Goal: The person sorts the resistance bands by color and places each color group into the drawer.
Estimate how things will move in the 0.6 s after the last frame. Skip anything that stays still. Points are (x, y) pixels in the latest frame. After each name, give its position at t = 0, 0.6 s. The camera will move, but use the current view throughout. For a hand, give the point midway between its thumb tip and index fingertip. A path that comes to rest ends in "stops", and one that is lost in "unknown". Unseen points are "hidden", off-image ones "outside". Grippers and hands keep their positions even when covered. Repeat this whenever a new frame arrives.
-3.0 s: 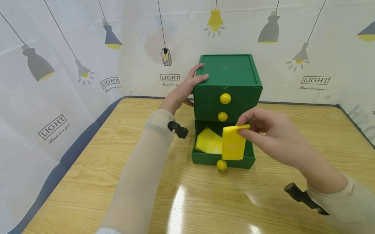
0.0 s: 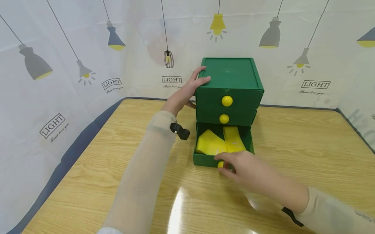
green drawer with yellow knob: (218, 158) (220, 149)

